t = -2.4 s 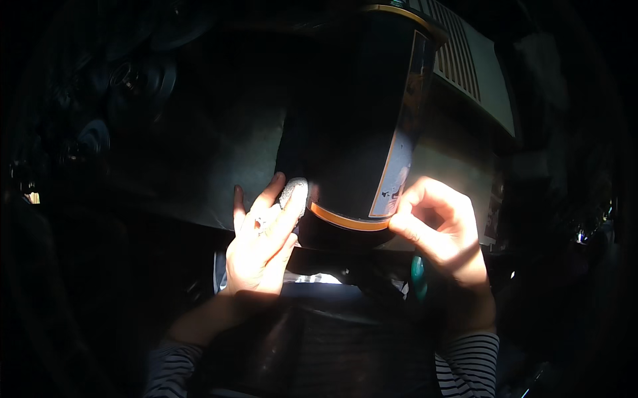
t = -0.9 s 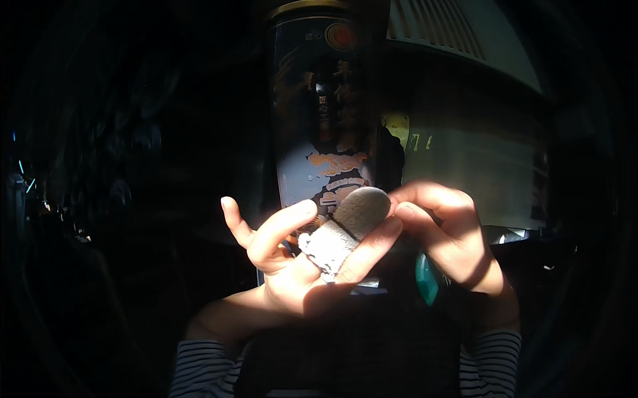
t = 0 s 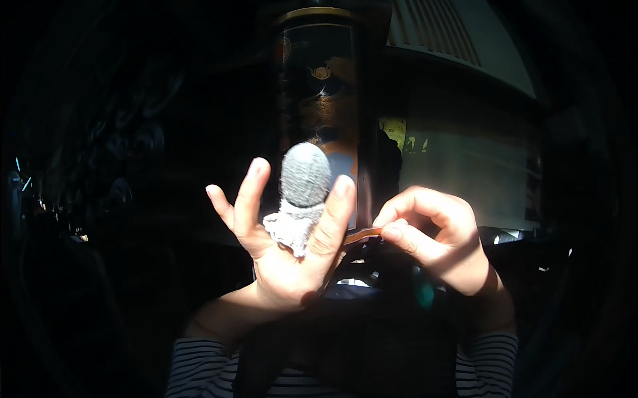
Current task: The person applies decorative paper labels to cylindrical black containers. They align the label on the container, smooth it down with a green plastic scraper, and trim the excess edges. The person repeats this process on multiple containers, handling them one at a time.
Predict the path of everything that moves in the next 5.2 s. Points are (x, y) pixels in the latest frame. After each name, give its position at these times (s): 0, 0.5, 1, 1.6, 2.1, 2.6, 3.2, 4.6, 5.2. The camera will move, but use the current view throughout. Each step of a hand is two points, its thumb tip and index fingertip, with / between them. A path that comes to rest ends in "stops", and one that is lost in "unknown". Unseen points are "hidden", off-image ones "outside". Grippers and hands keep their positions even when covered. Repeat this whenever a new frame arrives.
black cylindrical bottle: (322, 129) (327, 127) (322, 125) (345, 127) (354, 128) (433, 117) (311, 132) (329, 138) (330, 138)
green plastic scraper: (425, 291) (421, 291) (415, 295) (443, 281) (451, 302) (516, 269) hidden (391, 252) (359, 286)
thin gold trim strip: (359, 236) (316, 245) (322, 241) (348, 253) (360, 254) (442, 242) (350, 236) (334, 248) (336, 247)
left hand: (347, 224)/(344, 177) (345, 256)/(354, 247) (311, 244)/(267, 185) (388, 259)/(379, 248) (322, 269)/(308, 242) (475, 249)/(486, 214) (339, 270)/(328, 243) (338, 229)/(315, 141) (311, 268)/(294, 234)
right hand: (388, 226)/(385, 224) (377, 226)/(379, 232) (364, 238)/(374, 237) (423, 213)/(404, 224) (406, 246)/(414, 238) (486, 220)/(481, 219) (357, 256)/(361, 249) (400, 234)/(413, 218) (367, 316)/(357, 318)

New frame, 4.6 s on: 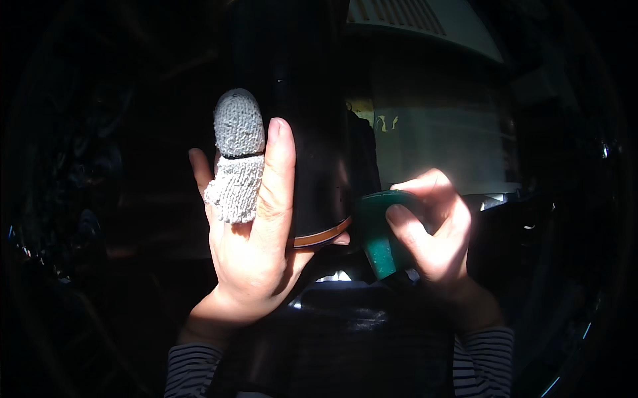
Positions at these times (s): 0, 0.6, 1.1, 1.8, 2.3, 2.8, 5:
black cylindrical bottle: (297, 119) (298, 121) (288, 117) (305, 123) (484, 285) (474, 284) hidden
green plastic scraper: (381, 231) (355, 272) (445, 229) (299, 5) (490, 318) (468, 289) hidden
thin gold trim strip: (321, 237) (322, 235) (304, 225) (332, 244) (467, 278) hidden hidden
left hand: (321, 216)/(284, 123) (300, 263)/(275, 229) (262, 255)/(248, 205) (227, 216)/(232, 157) (429, 139)/(375, 52) (259, 24)/(265, 3) (261, 99)/(240, 68)
right hand: (387, 211)/(398, 192) (370, 302)/(361, 307) (436, 235)/(457, 218) outside (507, 296)/(501, 297) (479, 288)/(476, 290) (406, 196)/(408, 191)

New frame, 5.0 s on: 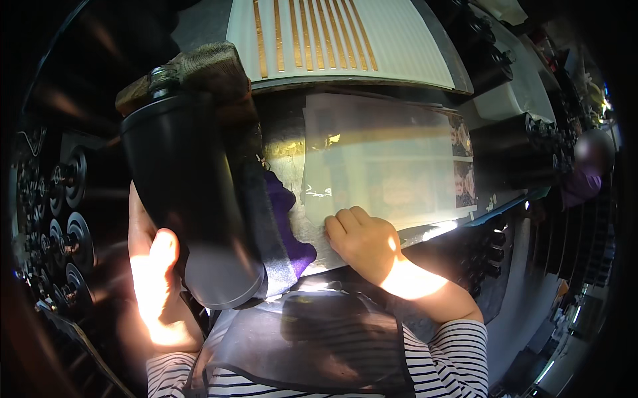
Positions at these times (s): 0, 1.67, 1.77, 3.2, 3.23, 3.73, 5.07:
black cylindrical bottle: (191, 199) (193, 212) (193, 210) (240, 169) (243, 169) (247, 166) (247, 166)
green plastic scraper: hidden (448, 176) (413, 168) (448, 394) outside (309, 280) (317, 312)
decorative dragon label: hidden (394, 124) (390, 129) (373, 342) (354, 375) (204, 249) (217, 189)
left hand: (161, 227)/(155, 163) (136, 227)/(124, 189) (146, 222)/(133, 188) (211, 216)/(136, 140) (208, 216)/(144, 141) (161, 191)/(154, 187) (214, 282)/(199, 277)
right hand: (341, 234)/(341, 230) (411, 139)/(403, 125) (386, 133)/(387, 119) (452, 303)/(468, 307) (433, 340)/(448, 339) (232, 186)/(251, 172) (274, 259)/(274, 248)

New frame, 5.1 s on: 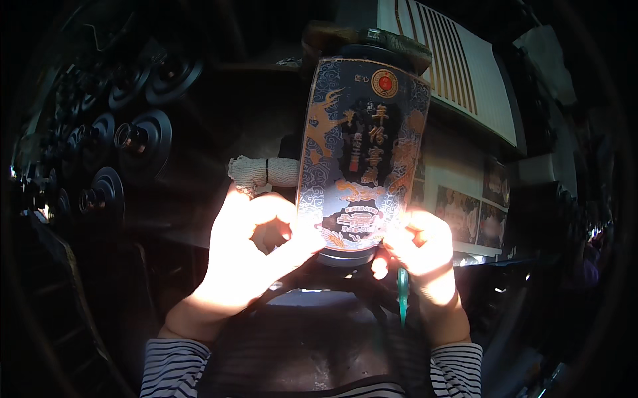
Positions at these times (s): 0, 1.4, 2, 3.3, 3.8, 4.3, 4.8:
black cylindrical bottle: (359, 154) (349, 166) (354, 149) (360, 153) (365, 144) (357, 156) (359, 155)
green plastic scraper: (403, 294) (403, 229) (419, 230) (404, 231) (407, 233) (407, 248) (398, 307)
left hand: (313, 244)/(297, 235) (317, 66)/(312, 71) (330, 88)/(315, 55) (324, 179)/(314, 85) (387, 152)/(368, 71) (323, 228)/(303, 115) (312, 240)/(301, 146)
right hand: (379, 236)/(376, 228) (377, 193)/(402, 108) (389, 206)/(406, 103) (383, 201)/(406, 105) (370, 209)/(411, 98) (375, 222)/(404, 132) (361, 286)/(393, 202)

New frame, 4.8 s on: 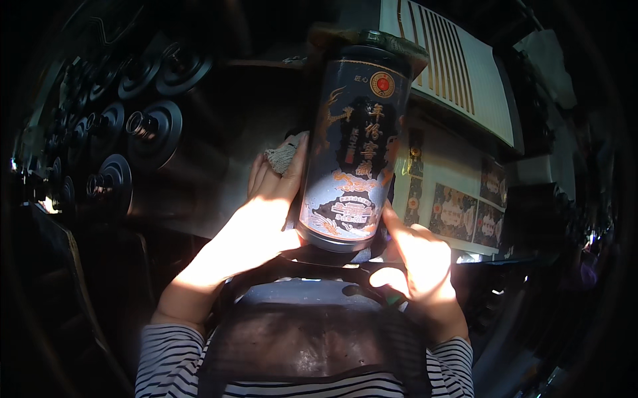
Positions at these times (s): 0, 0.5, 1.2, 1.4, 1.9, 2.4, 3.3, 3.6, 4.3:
black cylindrical bottle: (357, 149) (356, 154) (340, 153) (356, 147) (338, 169) (339, 167) (339, 206) (341, 202) (316, 176)
green plastic scraper: (394, 299) (472, 192) (378, 62) (344, 256) (388, 87) (330, 256) (375, 175) (329, 286) (316, 283)
decorative dragon label: (357, 151) (370, 157) (362, 157) (375, 153) (341, 173) (343, 167) (337, 211) (337, 207) (314, 178)
left hand: (310, 233)/(302, 140) (352, 259)/(309, 141) (322, 257)/(294, 162) (340, 242)/(309, 150) (321, 234)/(290, 163) (325, 243)/(302, 181) (320, 277)/(295, 211) (314, 282)/(292, 215) (294, 256)/(273, 184)
right hand: (358, 279)/(390, 196) (498, 162)/(470, 149) (402, 113)/(382, 73) (388, 202)/(378, 177) (403, 167)/(400, 132) (364, 267)/(351, 267) (369, 244)/(362, 215) (356, 287)/(351, 268) (349, 259)/(347, 243)

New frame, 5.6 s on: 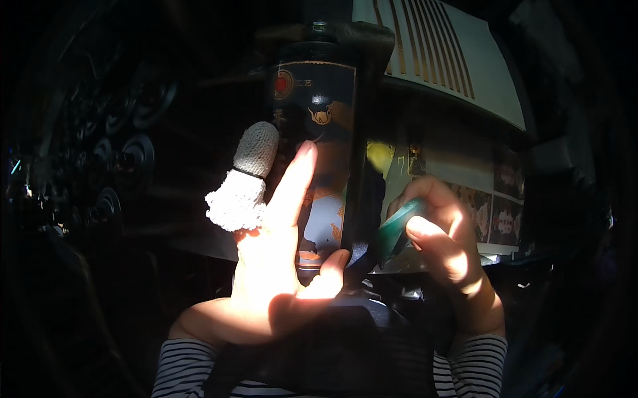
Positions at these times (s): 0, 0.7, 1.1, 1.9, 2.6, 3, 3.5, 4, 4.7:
black cylindrical bottle: (314, 159) (320, 170) (305, 164) (310, 160) (310, 160) (310, 160) (310, 160) (310, 160) (302, 141)
green plastic scraper: (397, 229) (416, 230) (391, 77) (470, 134) (495, 159) (503, 196) (505, 300) (438, 152) (424, 135)
thin gold trim strip: (461, 50) (461, 50) (461, 50) (461, 50) (477, 48) (500, 154) (425, 263) (308, 61) (291, 62)
decorative dragon label: (314, 167) (323, 177) (300, 172) (327, 153) (327, 153) (327, 153) (327, 153) (327, 153) (313, 142)
left hand: (334, 256)/(304, 147) (340, 269)/(283, 152) (311, 248)/(276, 162) (227, 238)/(224, 184) (287, 275)/(278, 182) (455, 245)/(446, 225) (363, 261)/(381, 238) (280, 84)/(269, 93) (273, 72)/(262, 49)
right hand: (409, 223)/(401, 197) (416, 235)/(426, 205) (388, 95)/(388, 63) (284, 327)/(244, 297) (479, 124)/(487, 115) (461, 293)/(479, 245) (458, 242)/(454, 230) (375, 86)/(385, 89) (369, 86)/(391, 85)

